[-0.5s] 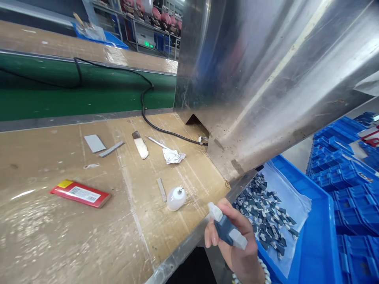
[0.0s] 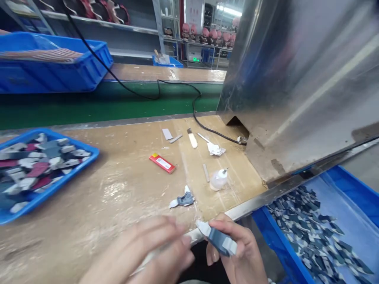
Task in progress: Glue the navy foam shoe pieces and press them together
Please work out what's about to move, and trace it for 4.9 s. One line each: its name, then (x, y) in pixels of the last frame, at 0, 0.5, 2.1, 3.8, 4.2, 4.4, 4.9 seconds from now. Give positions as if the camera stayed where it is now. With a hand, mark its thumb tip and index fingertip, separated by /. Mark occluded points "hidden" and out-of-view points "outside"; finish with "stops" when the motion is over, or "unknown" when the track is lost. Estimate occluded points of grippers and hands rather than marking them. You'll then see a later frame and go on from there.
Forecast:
navy and white foam shoe piece: (218, 238) (145, 245) hidden (144, 231) (147, 230) stops
translucent glue bottle: (219, 180) (219, 180) hidden hidden (187, 237) (187, 231) (178, 227)
left hand: (183, 247)/(189, 238) (131, 261)/(137, 260) unknown
right hand: (240, 256)/(212, 229) (142, 234)/(131, 241) unknown

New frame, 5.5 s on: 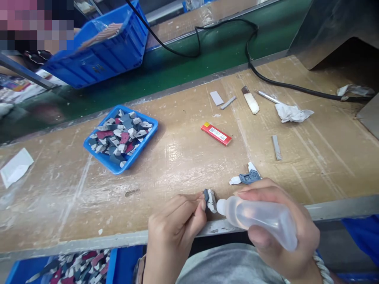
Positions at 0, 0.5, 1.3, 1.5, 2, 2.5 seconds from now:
navy and white foam shoe piece: (209, 200) (208, 205) (202, 256) outside outside outside
translucent glue bottle: (261, 219) (280, 282) (351, 178) (353, 183) stops
left hand: (201, 207)/(210, 212) (202, 212)/(207, 222) (195, 266)/(196, 244) outside unknown
right hand: (247, 233)/(244, 202) outside/(257, 234) (354, 190)/outside unknown

